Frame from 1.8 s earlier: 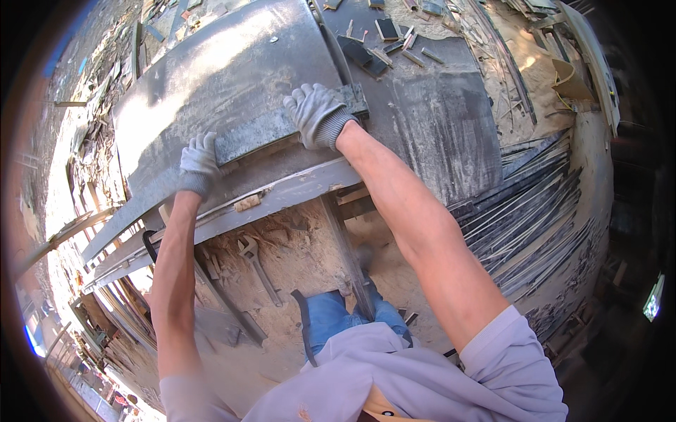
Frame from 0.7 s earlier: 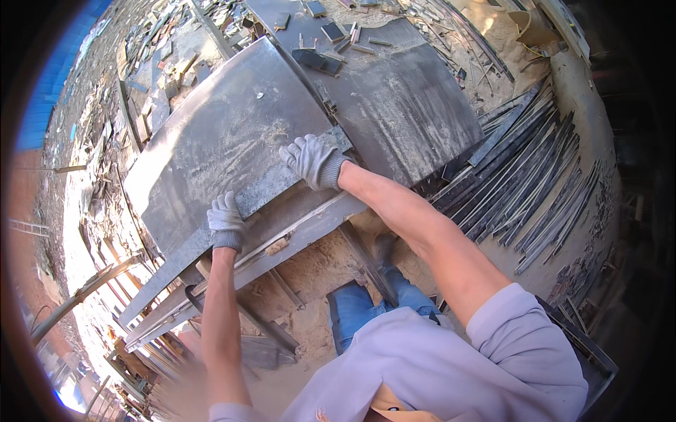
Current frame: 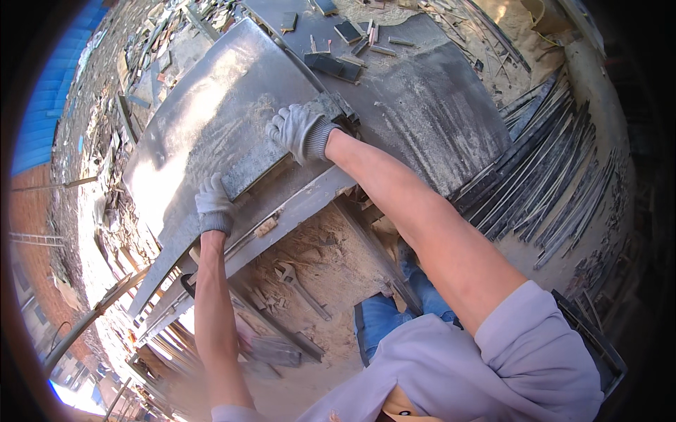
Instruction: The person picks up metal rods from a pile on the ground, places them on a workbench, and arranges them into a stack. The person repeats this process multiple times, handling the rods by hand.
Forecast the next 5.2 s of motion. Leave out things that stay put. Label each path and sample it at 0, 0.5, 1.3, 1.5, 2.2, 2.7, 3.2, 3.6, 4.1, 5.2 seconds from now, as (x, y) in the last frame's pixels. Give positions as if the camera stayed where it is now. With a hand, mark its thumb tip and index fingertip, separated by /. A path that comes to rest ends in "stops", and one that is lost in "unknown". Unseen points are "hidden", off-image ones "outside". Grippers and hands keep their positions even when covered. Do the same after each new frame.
bundle of gray plywood strips: (224, 185) (223, 196) (207, 162) (210, 162) hidden (277, 9) (366, 93) (357, 104) (360, 122) (325, 128)
sliding saw table with fence: (227, 132) (228, 132) (173, 146) stops
left hand: (245, 196)/(217, 173) (255, 198)/(227, 176) (179, 215)/(227, 228) (179, 237)/(211, 214) unknown
right hand: (295, 148)/(277, 127) (303, 150)/(282, 127) outside outside unknown

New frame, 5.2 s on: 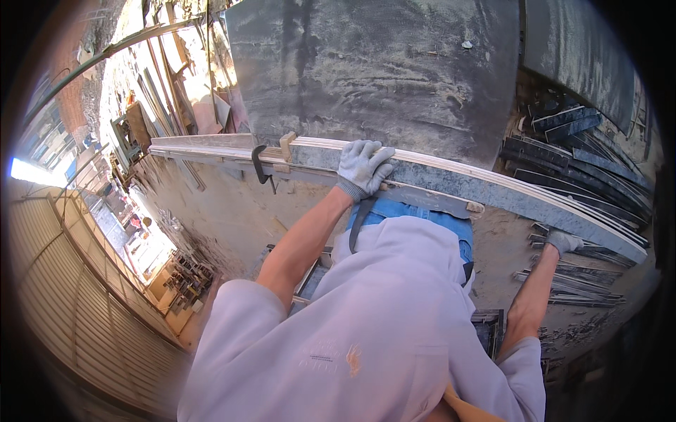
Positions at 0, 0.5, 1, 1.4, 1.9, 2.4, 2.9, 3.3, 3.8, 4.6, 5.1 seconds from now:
bundle of gray plywood strips: (475, 185) (470, 185) (478, 189) (488, 188) (476, 179) (481, 174) (477, 173) (479, 169) (490, 174) (559, 209) (561, 224)
sliding saw table with fence: (375, 79) (375, 79) (379, 84) (380, 77) (372, 87) (382, 81) (384, 81) (387, 75) (386, 66) (388, 60) (377, 57)
left hand: (391, 168)/(391, 149) (391, 170)/(390, 152) (386, 166)/(387, 151) (387, 159)/(389, 147) (383, 152)/(384, 142) (385, 149)/(387, 137) (384, 149)/(386, 136) (385, 146)/(387, 134) (386, 149)/(386, 139) (383, 142)/(383, 130) (391, 153)/(387, 133)

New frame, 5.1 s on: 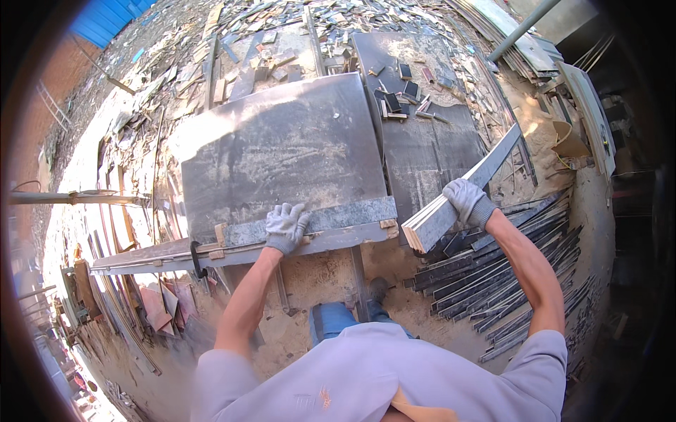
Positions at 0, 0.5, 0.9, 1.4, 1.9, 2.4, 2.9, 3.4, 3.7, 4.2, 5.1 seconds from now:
bundle of gray plywood strips: (470, 188) (459, 163) (457, 182) (412, 209) (379, 262) (375, 266) (375, 294) (370, 301) (369, 302) (369, 302) (394, 288)
stack of short gray plywood strips: (312, 219) (311, 302) (247, 205) (248, 198) stops
sliding saw table with fence: (283, 158) (277, 224) (280, 240) (280, 240) (280, 240) (280, 240) (280, 240) (280, 240) (280, 240) (280, 240) (296, 238)
left hand: (307, 219)/(301, 206) (315, 314)/(306, 291) (243, 218)/(236, 203) (289, 251)/(290, 251) (230, 320)/(235, 319) (239, 297)/(245, 300) (305, 310)/(296, 296) (293, 316)/(285, 303) (292, 319)/(285, 302) (322, 317)/(313, 303) (318, 309)/(313, 296)
right hand: (455, 206)/(446, 193) (446, 191)/(433, 177) (444, 215)/(427, 200) (363, 249)/(355, 236) (436, 225)/(421, 207) (451, 223)/(441, 215) (457, 267)/(449, 256) (447, 277)/(437, 263) (445, 283)/(434, 267) (442, 282)/(430, 264) (467, 269)/(461, 255)

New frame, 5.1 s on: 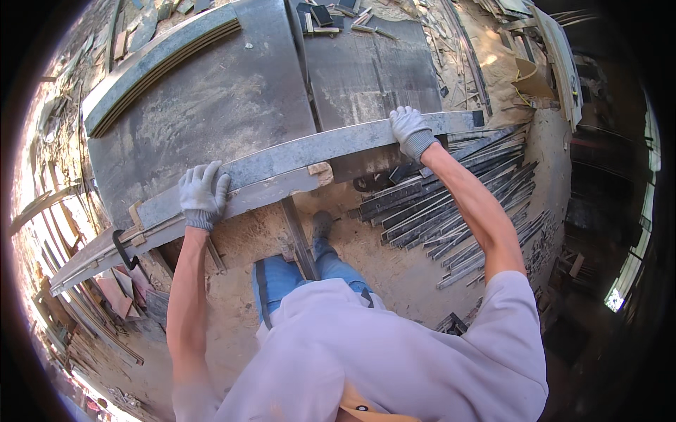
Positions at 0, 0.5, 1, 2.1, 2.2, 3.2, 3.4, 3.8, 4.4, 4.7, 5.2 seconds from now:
bundle of gray plywood strips: (317, 148) (307, 145) (381, 123) (381, 156) (372, 136) (257, 205) (253, 208) (249, 218) (240, 224) (237, 216) (244, 200)
stack of short gray plywood strips: hidden hidden (239, 177) (222, 166) (212, 142) (175, 105) stops
black plywood strip: hidden hidden hidden hidden hidden (348, 169) (341, 175) (336, 179) (330, 181) (328, 179) (338, 168)
sliding saw table with fence: (206, 111) (202, 112) (202, 115) (191, 116) (195, 146) (195, 146) (195, 146) (195, 146) (195, 146) (195, 146) (205, 134)
left hand: (225, 177)/(218, 162) (222, 173)/(215, 163) (221, 173)/(215, 162) (230, 191)/(220, 176) (221, 168)/(211, 153) (205, 223)/(204, 204) (200, 234)/(200, 213) (197, 241)/(198, 220) (255, 217)/(241, 197) (251, 209)/(240, 195) (251, 196)/(240, 184)
right hand: (406, 137)/(397, 120) (406, 129)/(397, 112) (405, 124)/(396, 109) (393, 156)/(388, 139) (389, 141)/(380, 120) (220, 214)/(222, 208) (217, 227)/(216, 211) (356, 166)/(361, 167) (351, 173)/(352, 169) (348, 177)/(350, 160) (361, 172)/(355, 142)

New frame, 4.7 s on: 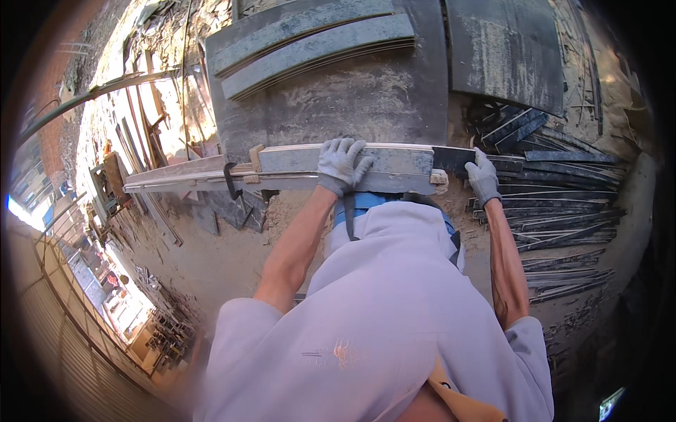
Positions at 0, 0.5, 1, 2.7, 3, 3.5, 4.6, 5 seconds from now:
bundle of gray plywood strips: (354, 159) (351, 123) (349, 104) (329, 150) (372, 87) (474, 182) (389, 265) (422, 257)
black plywood strip: (451, 160) (464, 159) (460, 160) hidden (341, 171) (341, 171) (396, 99) outside
sliding saw table with fence: (330, 82) (343, 76) (340, 75) (287, 45) stops
left hand: (370, 161)/(363, 143) (375, 152)/(367, 136) (370, 145)/(361, 131) (342, 179)/(338, 145) (388, 54)/(384, 65) (357, 118)/(363, 73) (283, 143)/(280, 67) (194, 26)/outside
right hand: (469, 164)/(477, 148) (482, 168)/(489, 138) (479, 163)/(486, 136) (428, 189)/(459, 165) (400, 171)/(434, 153) (484, 287)/(461, 263) (404, 296)/(395, 284) (431, 292)/(419, 280)

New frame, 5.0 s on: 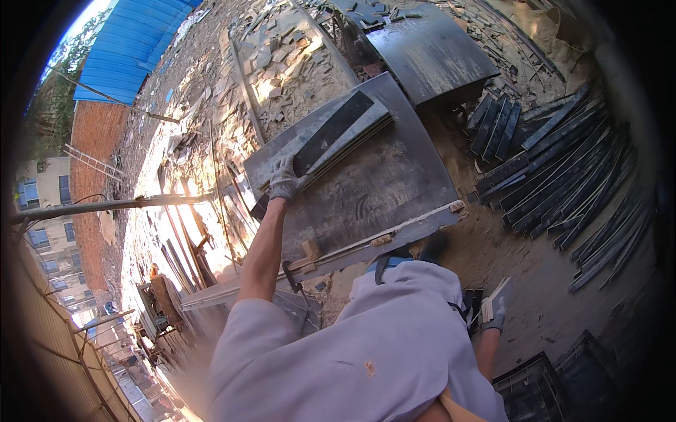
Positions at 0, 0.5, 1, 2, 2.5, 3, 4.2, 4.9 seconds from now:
bundle of gray plywood strips: (494, 301) (487, 319) (451, 328) (488, 303) (487, 284) (487, 284) (487, 284) hidden
black plywood strip: (317, 146) (315, 127) (324, 126) hidden hidden (359, 111) hidden hidden
left hand: (310, 176)/(294, 153) (304, 157)/(297, 129) (308, 148)/(296, 125) (467, 220)/(469, 199) (471, 201)/(469, 196) (490, 173)/(479, 176) (478, 78)/(485, 59) (492, 71)/(492, 71)
right hand: (503, 296)/(490, 295) (491, 312)/(479, 307) (467, 323)/(457, 318) (483, 309)/(476, 306) (460, 318)/(453, 316) (482, 315)/(479, 316) (516, 320)/(513, 324) (516, 216)/(515, 219)

